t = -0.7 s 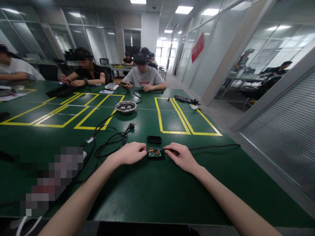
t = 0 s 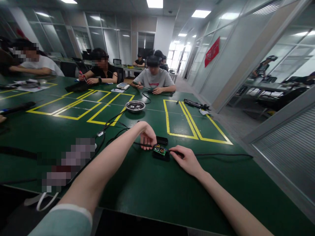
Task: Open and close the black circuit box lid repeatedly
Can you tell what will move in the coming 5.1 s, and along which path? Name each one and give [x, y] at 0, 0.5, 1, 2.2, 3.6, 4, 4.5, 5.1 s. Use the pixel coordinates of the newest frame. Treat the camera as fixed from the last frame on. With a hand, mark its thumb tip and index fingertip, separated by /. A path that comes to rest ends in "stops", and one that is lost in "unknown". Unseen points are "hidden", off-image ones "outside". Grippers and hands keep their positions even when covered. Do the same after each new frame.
loosely coiled black cable: [114, 138] [114, 138] [114, 138] [114, 138] [88, 133] [88, 137] [80, 136] [66, 135]
left hand: [152, 147]/[152, 148] [152, 153]/[150, 155] [150, 151]/[152, 152] [150, 151]/[151, 153] [109, 126]/[103, 117] [111, 122]/[109, 116] unknown

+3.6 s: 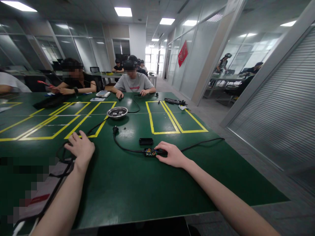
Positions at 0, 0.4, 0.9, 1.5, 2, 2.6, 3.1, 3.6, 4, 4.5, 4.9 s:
black circuit box lid: [146, 141] [146, 141] [146, 141] [146, 141] [146, 141] [144, 143] [145, 153] [147, 155] stops
black circuit box base: [150, 156] [151, 156] [151, 156] [152, 157] [146, 159] [146, 159] [146, 159] [148, 160] [149, 164] hidden hidden
loosely coiled black cable: [66, 152] [66, 157] [55, 158] [36, 159] stops
left hand: [92, 139]/[83, 130] [93, 134]/[90, 129] unknown
right hand: [157, 156]/[154, 152] [158, 156]/[154, 152] [158, 156]/[155, 152] [160, 156]/[155, 149] [153, 160]/[150, 152] [152, 145]/[150, 138] [154, 155]/[151, 151] [155, 163]/[150, 154] [154, 165]/[150, 158] [150, 162]/[149, 157] [150, 162]/[148, 156]

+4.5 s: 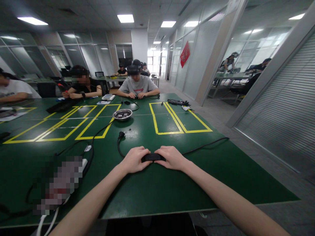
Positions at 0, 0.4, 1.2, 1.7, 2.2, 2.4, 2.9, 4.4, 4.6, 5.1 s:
black circuit box lid: [153, 156] [153, 156] [154, 155] [154, 154] [154, 155] [154, 155] [171, 138] [202, 129] [204, 131] [202, 128]
black circuit box base: hidden hidden hidden hidden [154, 159] [153, 159] hidden [199, 135] stops
left hand: [150, 162]/[150, 157] [150, 161]/[152, 155] [152, 159]/[154, 150] [152, 163]/[153, 154] [152, 160]/[151, 157] [153, 159]/[151, 158] [153, 155]/[155, 141] [154, 160]/[156, 160] stops
right hand: [155, 162]/[154, 157] [155, 162]/[153, 156] [155, 159]/[153, 153] [156, 159]/[153, 153] [155, 160]/[155, 158] [155, 159]/[153, 157] [170, 142]/[167, 132] [204, 128]/[206, 129] [198, 130]/[202, 131] [195, 133]/[199, 131]

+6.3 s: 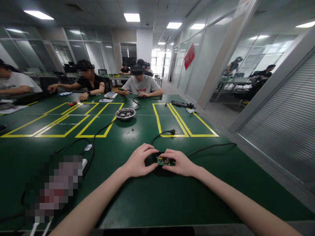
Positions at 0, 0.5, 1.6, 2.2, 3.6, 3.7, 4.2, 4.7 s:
green circuit board with power cord: [163, 161] [161, 159] [157, 161] [155, 160] [157, 165] [157, 165] [158, 167] [158, 162]
left hand: [157, 165]/[159, 157] [151, 165]/[154, 159] [150, 160]/[150, 160] [149, 159]/[148, 161] [150, 167]/[148, 166] [150, 168]/[148, 166] [150, 170]/[148, 168] [152, 163]/[147, 166]
right hand: [163, 167]/[158, 158] [162, 163]/[160, 158] [156, 166]/[155, 157] [161, 161]/[159, 153] [167, 164]/[167, 166] [166, 164]/[166, 166] [166, 165]/[167, 168] [167, 159]/[169, 163]

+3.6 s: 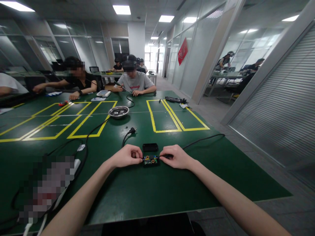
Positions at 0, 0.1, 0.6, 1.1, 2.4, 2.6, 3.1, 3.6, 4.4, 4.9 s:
black circuit box lid: [150, 147] [150, 147] [150, 147] [150, 147] [150, 147] [151, 148] [151, 150] [152, 152] [154, 155] [155, 155]
left hand: [144, 163]/[142, 161] [143, 163]/[142, 161] [144, 165]/[142, 164] [145, 159]/[142, 162] [142, 148]/[142, 150] [144, 150]/[144, 147] [145, 154]/[145, 150] [146, 156]/[146, 151] [150, 161]/[153, 151] [152, 160]/[152, 153]
right hand: [160, 158]/[160, 160] [160, 159]/[160, 161] [160, 159]/[160, 162] [161, 154]/[163, 158] [159, 148]/[157, 145] [157, 150]/[156, 147] [157, 152]/[156, 148] [158, 151]/[157, 150] [157, 161]/[153, 155] [155, 160]/[152, 153]

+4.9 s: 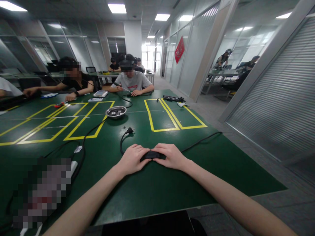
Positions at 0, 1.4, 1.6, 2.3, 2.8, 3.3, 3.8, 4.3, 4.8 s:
black circuit box lid: [153, 154] [153, 153] [152, 153] [160, 140] [192, 125] [194, 126] [194, 124] [201, 126] [200, 125]
black circuit box base: hidden [153, 157] [152, 156] hidden hidden hidden [192, 129] stops
left hand: [150, 159]/[150, 153] [152, 158]/[149, 156] [151, 157]/[149, 158] [144, 150]/[147, 145] [147, 157]/[150, 157] stops
right hand: [153, 160]/[151, 153] [153, 157]/[153, 154] [152, 158]/[151, 153] [160, 145]/[156, 134] [189, 127]/[191, 123] [191, 128]/[195, 124] [195, 126]/[197, 124] [197, 127]/[200, 125] [196, 128]/[199, 125]

